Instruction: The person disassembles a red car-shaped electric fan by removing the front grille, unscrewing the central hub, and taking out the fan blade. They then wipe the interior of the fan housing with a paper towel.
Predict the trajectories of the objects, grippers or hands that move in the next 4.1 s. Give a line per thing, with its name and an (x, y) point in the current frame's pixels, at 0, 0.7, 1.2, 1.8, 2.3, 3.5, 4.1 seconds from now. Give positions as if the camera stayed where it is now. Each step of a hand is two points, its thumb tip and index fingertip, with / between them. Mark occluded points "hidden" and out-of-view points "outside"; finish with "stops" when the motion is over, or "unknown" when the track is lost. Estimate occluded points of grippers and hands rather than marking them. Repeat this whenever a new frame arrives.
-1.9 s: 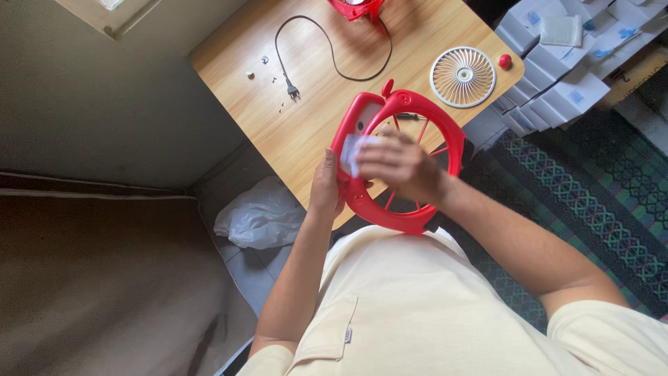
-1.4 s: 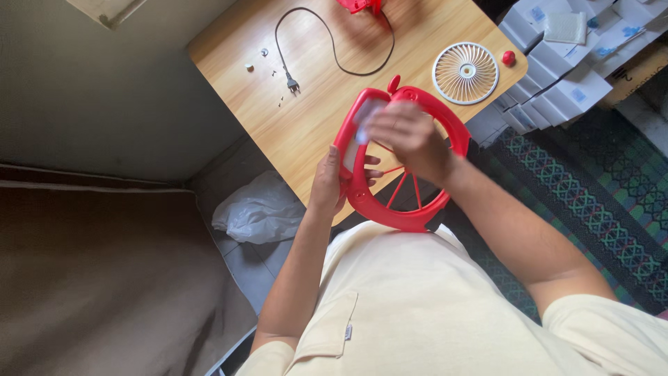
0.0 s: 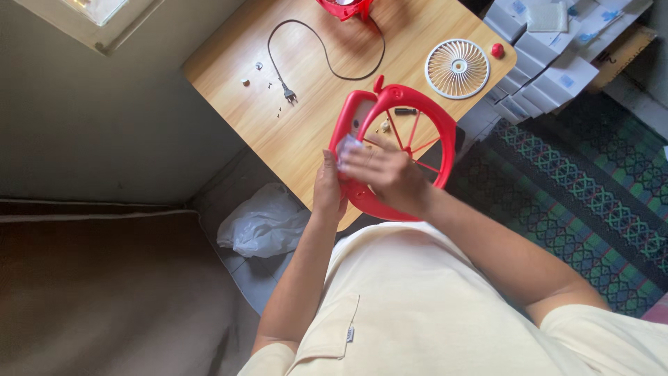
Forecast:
red car-shaped fan front cover: (397, 153) (388, 143) (382, 140) (469, 176) (472, 210) (421, 196) (392, 177)
white paper towel: (349, 153) (354, 184) (383, 201) (484, 244) (570, 228) (483, 236) (461, 124)
left hand: (321, 152)/(347, 153) (305, 153)/(335, 138) (297, 165)/(320, 141) (381, 193)/(402, 171) (388, 224)/(409, 203) (336, 209)/(360, 190) (307, 179)/(338, 166)
right hand: (367, 170)/(347, 166) (370, 200)/(351, 191) (383, 214)/(374, 205) (494, 252)/(486, 245) (579, 233)/(572, 226) (489, 239)/(481, 233) (463, 128)/(458, 107)

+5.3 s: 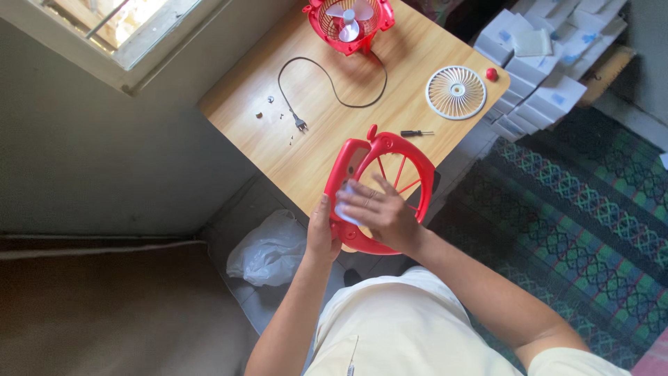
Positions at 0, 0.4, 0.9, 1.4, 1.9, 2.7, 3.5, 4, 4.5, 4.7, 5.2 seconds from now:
red car-shaped fan front cover: (384, 192) (372, 198) (349, 209) (352, 254) (380, 354) (378, 316) (425, 261) (428, 305) (411, 312) (417, 314) (419, 310)
white paper towel: (348, 205) (365, 178) (334, 235) (336, 293) (363, 295) (404, 283) (459, 251) (489, 228) (442, 360) (455, 275) (433, 357)
left hand: (323, 195)/(342, 187) (329, 210)/(345, 197) (307, 237)/(321, 218) (303, 290)/(316, 262) outside/(346, 350) outside/(442, 358) (382, 316)/(382, 283) (380, 352)/(378, 316) (363, 358)/(363, 321) (361, 357)/(367, 322) (358, 343)/(369, 311)
right hand: (358, 210)/(343, 207) (375, 184)/(361, 180) (349, 242)/(336, 245) (357, 305)/(340, 309) (372, 305)/(351, 300) (444, 271)/(413, 267) (499, 243)/(477, 242) (503, 226)/(494, 218) (466, 351)/(448, 362) (471, 276)/(456, 270) (454, 342)/(434, 353)

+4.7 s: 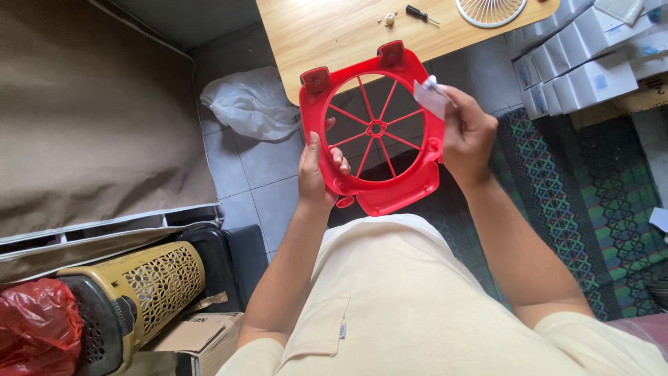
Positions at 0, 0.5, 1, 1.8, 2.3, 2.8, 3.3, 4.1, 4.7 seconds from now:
red car-shaped fan front cover: (376, 132) (378, 142) (395, 153) (381, 131) (386, 132) (387, 128) (382, 136) (385, 96) (384, 76)
white paper towel: (431, 97) (369, 159) (349, 128) (369, 159) (341, 146) (348, 139) (339, 169) (444, 123) (435, 48)
left hand: (310, 133)/(330, 120) (313, 136)/(336, 125) (328, 143)/(355, 150) (311, 139)/(341, 131) (310, 139)/(343, 129) (314, 137)/(342, 126) (314, 139)/(341, 130) (312, 112)/(341, 101) (317, 90)/(305, 89)
right hand: (445, 106)/(435, 90) (394, 159)/(373, 151) (356, 159)/(340, 142) (390, 160)/(376, 153) (356, 173)/(338, 162) (371, 145)/(352, 132) (354, 183)/(341, 175) (452, 126)/(448, 119) (450, 45)/(444, 43)

